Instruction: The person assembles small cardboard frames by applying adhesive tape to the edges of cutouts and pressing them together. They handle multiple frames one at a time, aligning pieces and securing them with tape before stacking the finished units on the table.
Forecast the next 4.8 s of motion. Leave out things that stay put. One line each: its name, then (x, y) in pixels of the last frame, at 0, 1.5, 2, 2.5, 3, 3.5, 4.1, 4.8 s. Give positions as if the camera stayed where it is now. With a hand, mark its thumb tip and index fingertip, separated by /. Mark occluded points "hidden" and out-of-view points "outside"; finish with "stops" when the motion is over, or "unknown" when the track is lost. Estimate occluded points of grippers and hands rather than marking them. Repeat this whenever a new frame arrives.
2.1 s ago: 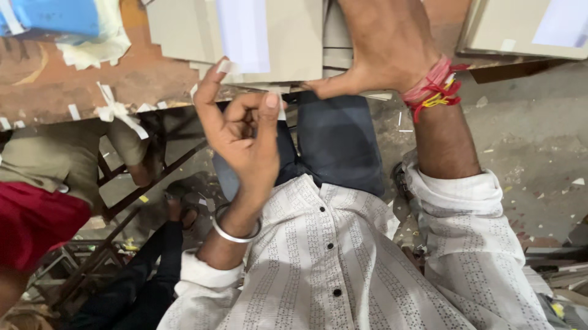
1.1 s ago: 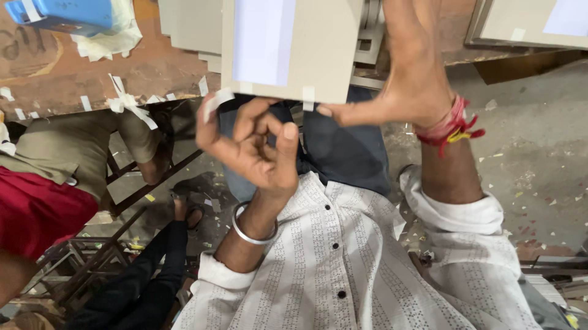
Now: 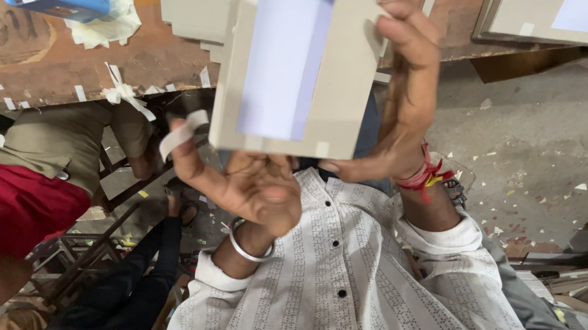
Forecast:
taped cardboard window box: (296, 69) (313, 24) (312, 26) (305, 27) (305, 30) (312, 24) (333, 70) (328, 59)
strip of masking tape: (182, 134) (204, 32) (211, 35) (269, 89) (285, 74) (287, 65) (309, 133) (297, 128)
left hand: (295, 156)/(165, 129) (276, 65)/(196, 18) (271, 67)/(205, 30) (271, 91)/(260, 82) (283, 70)/(286, 92) (288, 74)/(287, 83) (308, 139)/(304, 121) (281, 135)/(276, 105)

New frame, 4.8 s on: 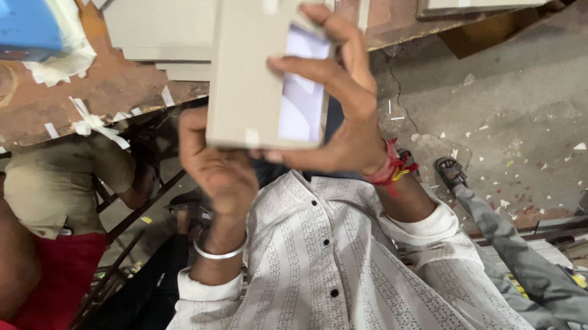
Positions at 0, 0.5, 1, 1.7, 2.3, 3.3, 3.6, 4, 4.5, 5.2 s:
taped cardboard window box: (271, 69) (247, 33) (249, 30) (253, 27) (238, 30) (245, 39) (257, 64) (259, 66) (240, 67) (288, 38)
strip of masking tape: (252, 138) (215, 72) (219, 57) (225, 40) (221, 82) (226, 89) (232, 117) (230, 122) (231, 96) (233, 51)
left hand: (235, 147)/(231, 118) (230, 78)/(232, 75) outside (4, 84)/(29, 93) (254, 91)/(263, 109) (269, 99)/(273, 98) (273, 116)/(276, 117) (268, 123)/(271, 122) (223, 89)/(235, 93) (271, 92)/(266, 81)
right hand: (277, 160)/(281, 72) (279, 94)/(286, 26) unknown

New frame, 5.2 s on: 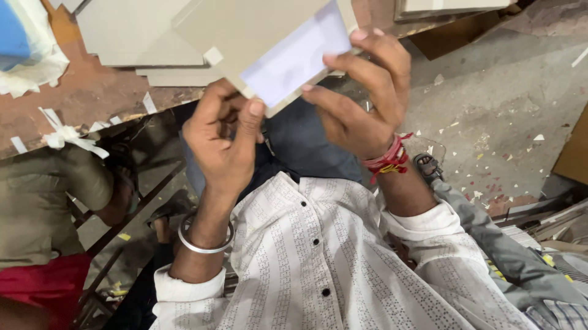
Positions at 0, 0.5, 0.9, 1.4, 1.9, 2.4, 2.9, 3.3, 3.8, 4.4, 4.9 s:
taped cardboard window box: (271, 41) outside outside outside stops
cardboard cutout with window and white lining: hidden outside outside outside outside (200, 80) (225, 68) (241, 91) (282, 117) (295, 298) (290, 144)
flat cardboard cutout with window: hidden hidden hidden hidden hidden (240, 36) outside outside stops
left hand: (256, 97)/(250, 86) (304, 106)/(305, 87) (283, 107)/(283, 97) (313, 139)/(313, 134) (306, 133)/(309, 129) (169, 112)/(181, 102) (190, 90)/(191, 68) (217, 122)/(203, 94) (218, 124)/(224, 131) (274, 295)/(288, 278) (231, 147)/(244, 110)
right hand: (305, 96)/(306, 89) (459, 23)/(462, 13) (468, 8)/outside (287, 52)/(304, 35) (297, 68)/(311, 53) (285, 148)/(284, 115) (367, 58)/(373, 19) (404, 36)/outside (349, 93)/(355, 100) (415, 238)/(429, 259) (368, 85)/(360, 86)

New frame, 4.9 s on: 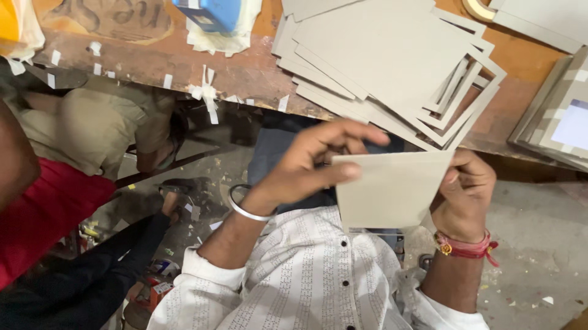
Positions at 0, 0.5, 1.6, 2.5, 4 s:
cardboard cutout with window and white lining: (390, 188) (359, 144) (435, 90) (447, 87) (430, 95)
left hand: (357, 169)/(373, 148) (318, 147)/(312, 137) (375, 159)/(391, 140) outside (176, 49)/(108, 37)
right hand: (453, 173)/(441, 170) (418, 176)/(433, 152) (360, 162)/(411, 105) (376, 148)/(418, 111) (369, 153)/(407, 111)

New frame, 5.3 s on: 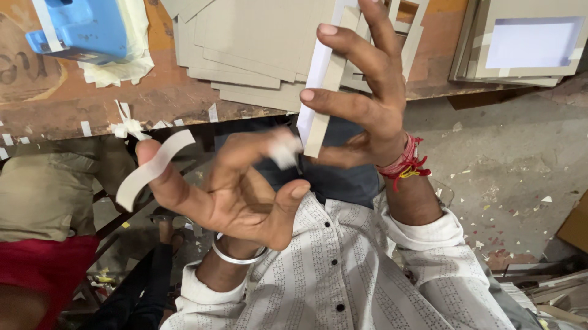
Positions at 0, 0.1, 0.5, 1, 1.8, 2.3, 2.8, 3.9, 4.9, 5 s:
cardboard cutout with window and white lining: (326, 73) (327, 76) (324, 75) (314, 77) (321, 79) (319, 86) (328, 87) (335, 64) (340, 72) (339, 70)
strip of masking tape: (154, 167) (183, 156) (211, 117) (240, 138) (246, 135) (257, 109) (230, 106) (219, 164) (268, 182) (254, 182)
short piece of masking tape: (285, 151) (311, 183) (316, 157) (298, 144) (310, 142) (300, 134) (318, 141) hidden hidden hidden
left hand: (300, 170)/(160, 153) (303, 168)/(186, 140) (306, 154)/(212, 120) (297, 148)/(237, 127) (313, 155)/(246, 121) (304, 135)/(259, 104) (314, 150)/(231, 109) (301, 138)/(208, 160) (327, 139)/(270, 157) (327, 148)/(258, 158)
right hand: (295, 146)/(306, 98) (296, 149)/(305, 100) (295, 150)/(305, 99) (302, 149)/(294, 93) (296, 151)/(310, 88) (289, 147)/(293, 110) (295, 144)/(321, 93) (315, 114)/(317, 105) (313, 131)/(330, 119) (311, 135)/(331, 121)

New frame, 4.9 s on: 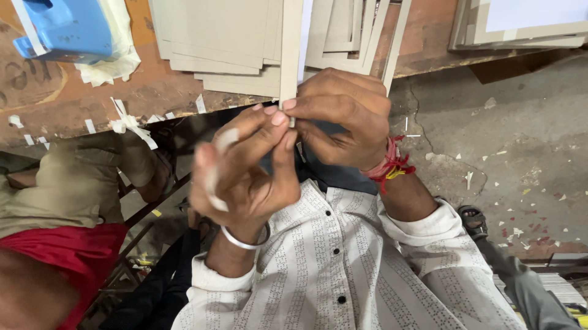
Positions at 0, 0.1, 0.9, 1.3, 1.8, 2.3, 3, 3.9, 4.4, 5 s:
cardboard cutout with window and white lining: (294, 50) (291, 49) (291, 54) (292, 55) (297, 55) (277, 52) (265, 61) (256, 25) (277, 12) (286, 16)
strip of masking tape: (215, 170) (197, 169) (279, 127) (279, 128) (278, 119) hidden hidden hidden hidden hidden
left hand: (292, 124)/(196, 143) (288, 133)/(185, 144) (280, 132)/(279, 143) (277, 133)/(279, 144) (280, 117)/(272, 133) (258, 127)/(235, 111) (250, 132)/(234, 119) (236, 82)/(183, 34) (263, 75)/(247, 65) (258, 76)/(239, 76)
right hand: (284, 117)/(292, 102) (282, 121)/(292, 104) (273, 125)/(287, 105) (273, 127)/(287, 106) (286, 143)/(295, 102) (268, 113)/(292, 68) (306, 114)/(339, 61) outside (298, 9)/outside (291, 88)/(286, 68)

